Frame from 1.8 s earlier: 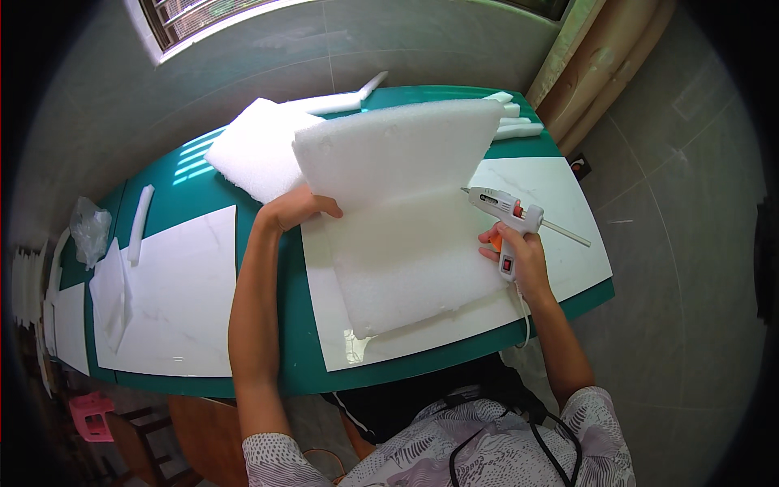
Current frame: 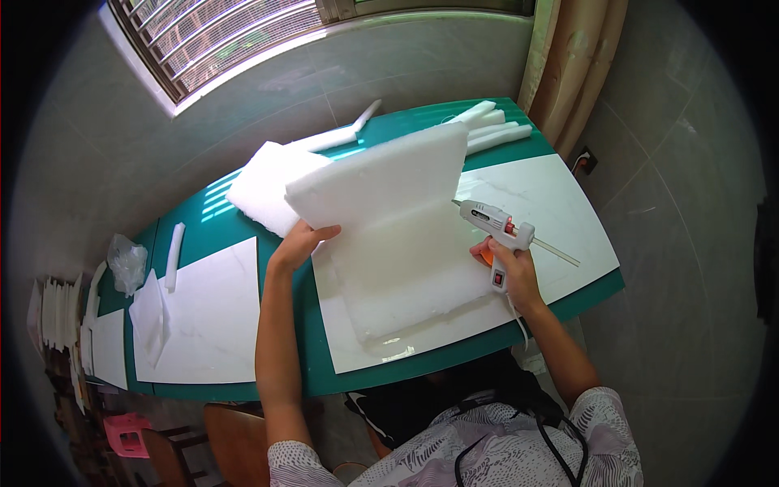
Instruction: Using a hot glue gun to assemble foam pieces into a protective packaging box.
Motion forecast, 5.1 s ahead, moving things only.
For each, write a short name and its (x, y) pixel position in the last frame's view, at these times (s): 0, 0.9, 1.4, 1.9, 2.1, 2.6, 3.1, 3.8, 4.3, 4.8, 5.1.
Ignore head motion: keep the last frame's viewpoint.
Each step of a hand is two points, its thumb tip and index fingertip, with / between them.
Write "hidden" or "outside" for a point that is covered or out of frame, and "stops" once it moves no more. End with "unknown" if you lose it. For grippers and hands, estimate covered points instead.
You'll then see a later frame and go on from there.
white hot glue gun: (499, 229) (477, 231) (428, 223) (425, 221) (425, 221) (427, 220) (443, 219) (500, 235) (517, 237) (538, 217) (541, 215)
left hand: (341, 228)/(339, 208) (346, 230)/(342, 210) (347, 231)/(346, 210) (347, 231)/(348, 208) (348, 231)/(347, 209) (347, 231)/(347, 208) (346, 232)/(345, 209) (313, 250)/(301, 200) (239, 189)/(244, 183) (294, 178)/(304, 167) (273, 198)/(239, 195)
right hand: (491, 241)/(482, 240) (472, 250)/(463, 251) (424, 241)/(429, 252) (421, 239)/(430, 255) (421, 238)/(429, 254) (422, 237)/(433, 254) (440, 233)/(446, 250) (497, 249)/(484, 242) (516, 252)/(500, 244) (536, 231)/(518, 219) (540, 230)/(523, 214)

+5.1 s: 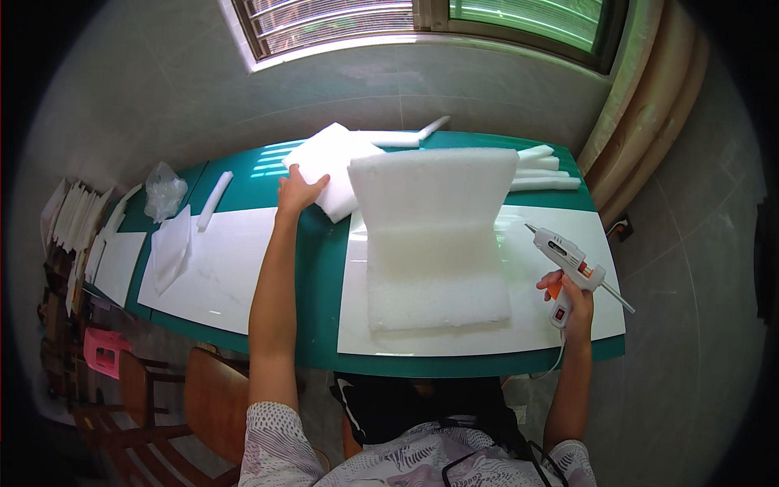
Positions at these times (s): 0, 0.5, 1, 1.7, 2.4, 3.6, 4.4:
white hot glue gun: (570, 262) (571, 270) (572, 274) (571, 277) (576, 277) (535, 275) (545, 288)
white foam panel: (327, 168) (314, 163) (274, 169) (137, 164) (443, 331) (458, 319) (458, 350)
left hand: (327, 176)/(296, 164) (302, 166)/(282, 165) (234, 177)/(232, 171) (130, 205)/(138, 183) (378, 352)/(398, 305) (401, 367)/(354, 304) (387, 350)/(379, 324)
right hand: (565, 275)/(553, 257) (567, 283)/(556, 266) (569, 288)/(556, 272) (569, 292)/(556, 275) (573, 291)/(559, 282) (543, 300)/(533, 284) (549, 301)/(532, 304)

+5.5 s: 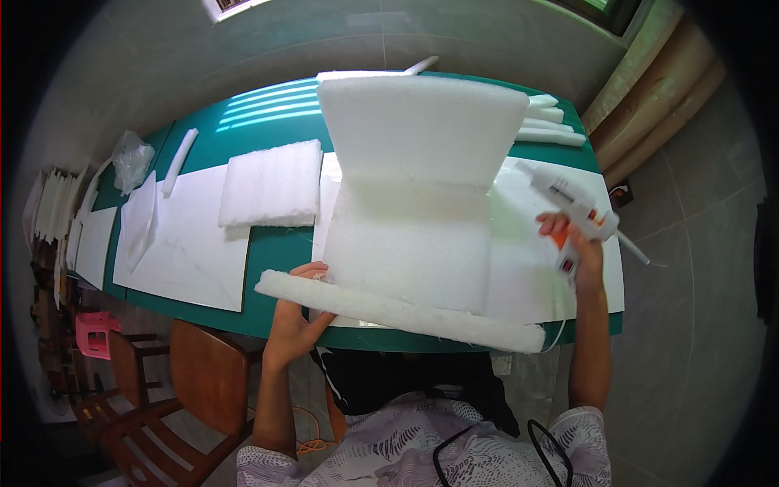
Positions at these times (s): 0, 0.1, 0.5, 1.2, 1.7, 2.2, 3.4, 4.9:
white hot glue gun: (577, 209) (597, 165) (519, 144) (519, 189) (489, 162) hidden (572, 197) (569, 225)
L-shaped white foam assembly: (416, 189) (416, 189) (416, 189) (418, 200) (407, 221) (419, 207) (483, 217) (491, 219)
white foam panel: (402, 313) (401, 312) (401, 298) (363, 321) (327, 287) (324, 292) (342, 231) (362, 191)
left hand: (336, 310)/(323, 272) (338, 309)/(324, 272) (334, 314)/(309, 293) (326, 308)/(304, 286) (296, 281)/(284, 259) (303, 284)/(298, 258) (324, 214)/(345, 201) (356, 201)/(368, 190)
right hand: (572, 225)/(555, 229) (591, 177)/(574, 185) (504, 122)/(485, 122) (496, 148)/(477, 149) (492, 169)/(474, 166) (465, 161)/(456, 156) (545, 203)/(528, 192) (536, 230)/(531, 215)

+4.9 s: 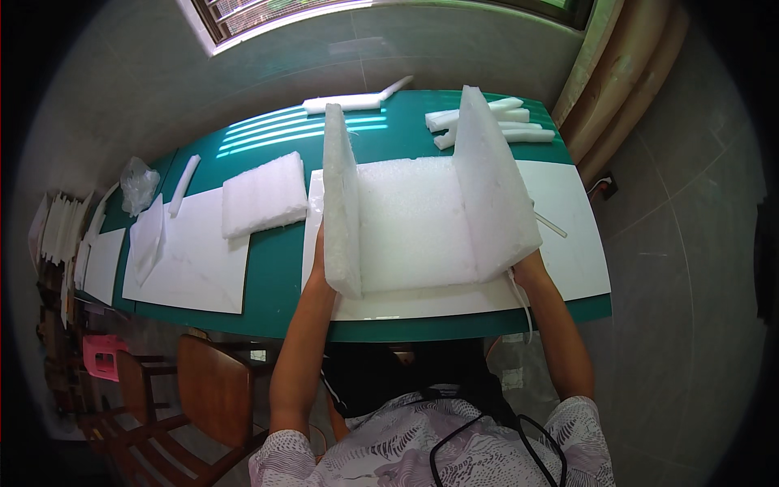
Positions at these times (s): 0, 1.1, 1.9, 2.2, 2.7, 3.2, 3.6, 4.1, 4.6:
white hot glue gun: (533, 209) (540, 188) (522, 184) (520, 184) (521, 184) (529, 176) (539, 166) (589, 161) (479, 256)
left hand: (336, 209)/(347, 200) (330, 171)/(319, 129) stops
right hand: (500, 217)/(498, 207) (507, 195)/(504, 179) (491, 194)/(489, 184) (490, 198)/(487, 187) (492, 201)/(490, 186) (510, 184)/(505, 176) (520, 169)/(513, 168) (580, 169)/(577, 147) (465, 295)/(454, 270)

